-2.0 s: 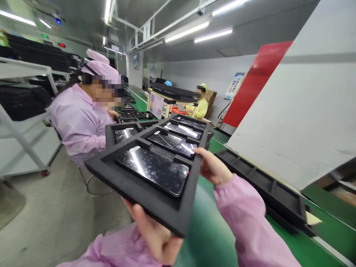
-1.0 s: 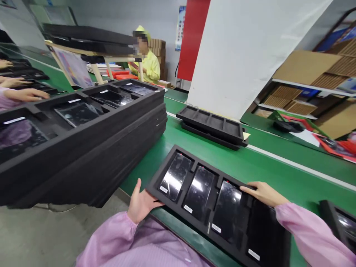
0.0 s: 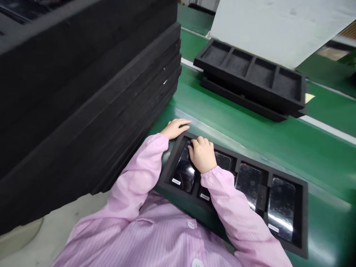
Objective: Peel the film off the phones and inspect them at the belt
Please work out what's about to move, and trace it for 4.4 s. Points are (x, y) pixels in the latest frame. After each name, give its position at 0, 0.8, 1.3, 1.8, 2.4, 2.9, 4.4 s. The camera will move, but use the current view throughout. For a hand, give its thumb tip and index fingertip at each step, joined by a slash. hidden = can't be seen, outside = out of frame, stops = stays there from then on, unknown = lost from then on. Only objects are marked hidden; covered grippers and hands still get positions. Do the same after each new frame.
clear protective film: (185, 168) (191, 162) (188, 160) (188, 158) (184, 166) (187, 165) (187, 165)
clear protective film: (221, 163) (221, 163) (221, 163) (221, 163) (221, 163) (221, 163) (224, 173)
left hand: (187, 128)/(191, 122) (192, 118)/(197, 113) (192, 118)/(198, 114) (193, 119)/(197, 115) stops
right hand: (190, 146)/(191, 143) (204, 152)/(206, 154) (201, 151)/(201, 152) (196, 154)/(195, 141) (188, 147)/(185, 146) (227, 156)/(221, 156) (234, 164)/(234, 163)

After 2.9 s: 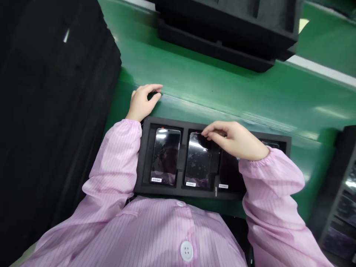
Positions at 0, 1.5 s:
right hand: (209, 134)/(202, 136) (218, 142)/(218, 141)

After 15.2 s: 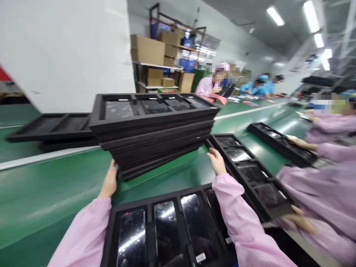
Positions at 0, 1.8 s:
black foam tray of four phones: (181, 230) (180, 238)
tall stack of black foam trays: (156, 135) (182, 127)
clear protective film: (132, 237) (130, 253)
left hand: (114, 166)/(114, 157) (111, 249)/(105, 231)
right hand: (209, 151)/(209, 149) (258, 212)/(257, 214)

